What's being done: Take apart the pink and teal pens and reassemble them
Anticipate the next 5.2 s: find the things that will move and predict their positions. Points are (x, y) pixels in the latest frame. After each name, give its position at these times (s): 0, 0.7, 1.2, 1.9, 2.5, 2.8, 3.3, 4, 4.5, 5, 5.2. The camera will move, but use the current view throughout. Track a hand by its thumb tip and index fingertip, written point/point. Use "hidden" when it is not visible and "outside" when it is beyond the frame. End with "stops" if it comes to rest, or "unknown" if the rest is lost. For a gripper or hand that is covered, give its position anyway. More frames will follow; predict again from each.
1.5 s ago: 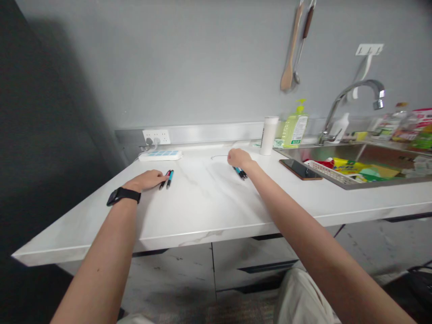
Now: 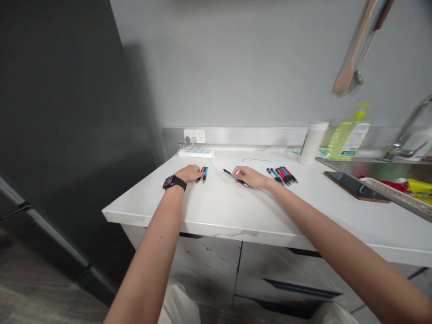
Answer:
teal pen: (236, 178) (214, 175) (209, 174) stops
dark teal pen with black grip: (271, 174) (271, 174) (271, 174) (271, 174) (271, 174) (236, 177) (216, 174) stops
teal pen: (277, 176) (277, 176) (277, 176) (277, 176) (277, 176) (277, 176) (277, 176) (277, 176) (273, 175) (269, 174) (252, 176)
right hand: (236, 176)/(232, 177) (215, 173)/(214, 172) (209, 176)/(209, 174) unknown

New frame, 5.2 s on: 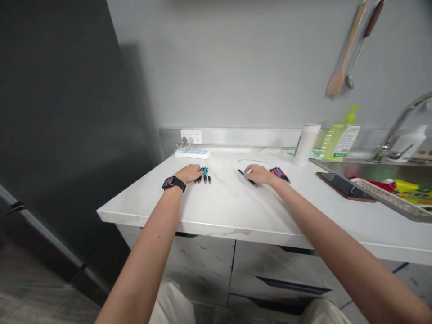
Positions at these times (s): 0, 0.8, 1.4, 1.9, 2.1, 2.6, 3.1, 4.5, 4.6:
teal pen: (247, 177) (212, 174) stops
pink pen: (277, 177) (277, 177) (277, 177) (273, 176) (265, 174) (217, 174) stops
right hand: (247, 176)/(245, 173) (215, 178)/(216, 174) (269, 169)/(269, 165) (274, 180)/(275, 174) (267, 176)/(269, 172) (215, 174)/(217, 171) (268, 170)/(268, 167) (272, 178)/(273, 177) (269, 178)/(270, 178)

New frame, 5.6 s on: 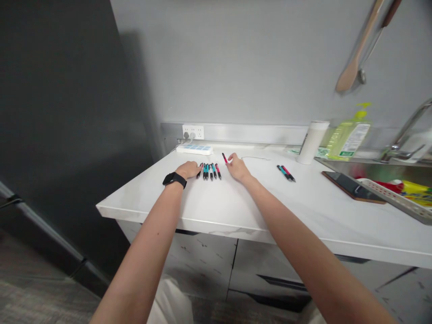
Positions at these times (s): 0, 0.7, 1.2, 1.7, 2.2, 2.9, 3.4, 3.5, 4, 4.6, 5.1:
pink pen: (227, 163) (224, 170) stops
right hand: (227, 165)/(227, 160) (225, 169)/(226, 171) (226, 174)/(225, 170) (223, 175)/(222, 173) (225, 175)/(224, 174) (221, 175)/(224, 173) (221, 173)/(218, 172) (221, 172)/(219, 171) (226, 174)/(224, 174) (232, 169)/(231, 165) (284, 170)/(287, 169)

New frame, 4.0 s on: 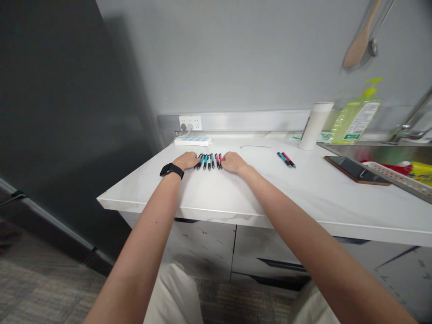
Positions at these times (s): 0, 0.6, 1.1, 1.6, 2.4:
teal pen: (285, 159) (285, 159) (285, 159) (263, 159) (228, 159)
right hand: (224, 163)/(223, 163) (230, 158)/(229, 154) (284, 157)/(287, 155) unknown

